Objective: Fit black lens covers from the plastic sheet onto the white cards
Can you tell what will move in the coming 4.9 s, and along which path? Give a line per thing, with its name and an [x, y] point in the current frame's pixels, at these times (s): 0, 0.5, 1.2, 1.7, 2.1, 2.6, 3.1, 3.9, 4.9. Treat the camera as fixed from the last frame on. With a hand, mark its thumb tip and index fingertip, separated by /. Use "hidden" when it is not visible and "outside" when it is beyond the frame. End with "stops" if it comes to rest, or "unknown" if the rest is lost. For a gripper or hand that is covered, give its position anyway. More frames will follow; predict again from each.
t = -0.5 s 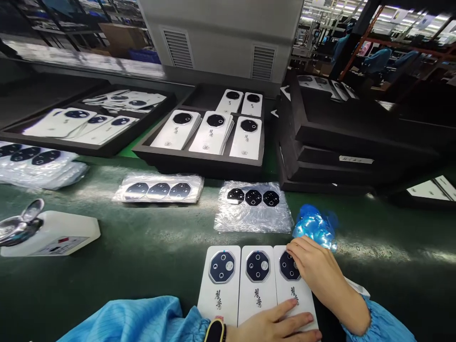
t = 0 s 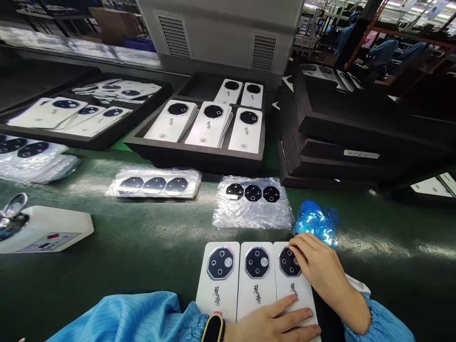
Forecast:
blue protective film: [289, 262] [289, 262] [288, 263] [288, 262] [296, 284] [315, 219] [315, 214] hidden hidden
right hand: [295, 240]/[289, 251] [291, 241]/[288, 252] [291, 243]/[288, 255] [296, 252]/[289, 264] [310, 288]/[305, 304] [316, 210]/[320, 219] [317, 203]/[321, 207] [271, 245]/[267, 251] [258, 242]/[255, 253]

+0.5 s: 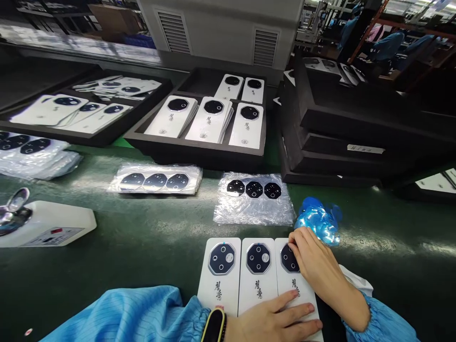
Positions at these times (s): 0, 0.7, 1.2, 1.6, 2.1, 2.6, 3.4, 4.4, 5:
blue protective film: [289, 258] [289, 259] [289, 258] [297, 279] [316, 215] [316, 211] hidden hidden hidden
right hand: [292, 237]/[289, 248] [292, 239]/[289, 251] [297, 248]/[291, 259] [311, 284]/[306, 299] [317, 206]/[322, 215] [319, 199]/[322, 203] [272, 241]/[268, 246] [259, 238]/[256, 249] [263, 258]/[255, 268]

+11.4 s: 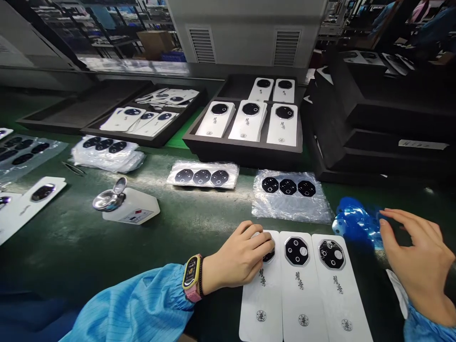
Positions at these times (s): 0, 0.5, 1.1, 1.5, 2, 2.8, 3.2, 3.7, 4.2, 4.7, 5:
white wiping cloth: [398, 292] [398, 292] [398, 292] [398, 292] [398, 292] [398, 292] [398, 292] [398, 292] [398, 292] [421, 305] [427, 313]
left hand: [257, 250]/[272, 250] [261, 251]/[274, 246] [262, 259]/[275, 250] [264, 261]/[274, 252] [260, 264]/[279, 249] [266, 253]/[278, 238] [265, 252]/[278, 238] [267, 256]/[277, 238] [267, 258]/[279, 237] [268, 252]/[279, 230] [270, 255]/[280, 235]
right hand: [384, 218]/[374, 215] [382, 218]/[372, 215] [382, 218]/[372, 216] [381, 218]/[372, 217] [380, 218]/[372, 218] [379, 218]/[370, 218] [378, 219]/[369, 218] [380, 219]/[370, 218] [411, 233]/[396, 231] [404, 286]/[398, 283] [406, 288]/[401, 287]

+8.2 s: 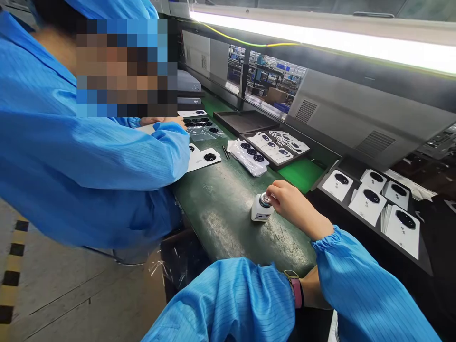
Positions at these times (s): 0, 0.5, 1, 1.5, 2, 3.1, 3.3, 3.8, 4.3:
white wiping cloth: [266, 198] [268, 198] [305, 204] outside outside outside outside outside outside
right hand: [267, 198]/[267, 201] [262, 203]/[263, 197] [306, 212]/[301, 213] outside outside outside outside outside outside

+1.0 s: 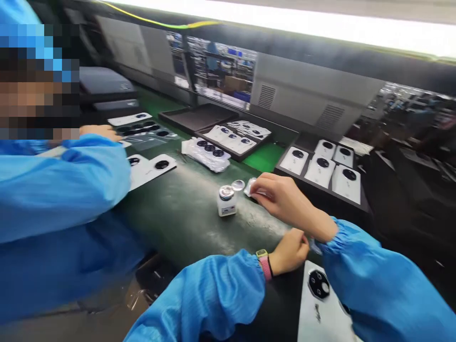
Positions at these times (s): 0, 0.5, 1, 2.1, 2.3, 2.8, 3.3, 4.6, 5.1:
white wiping cloth: [252, 188] outside outside [406, 337] [406, 338] [432, 340] [402, 321] [439, 328] outside
left hand: [314, 233]/[308, 228] outside outside outside outside outside outside outside unknown
right hand: [254, 195]/[250, 198] outside [425, 338]/[399, 330] outside/[390, 330] outside/[389, 329] [430, 334]/[411, 326] [403, 314]/[387, 313] [423, 313]/[414, 319] [455, 302]/[446, 310]

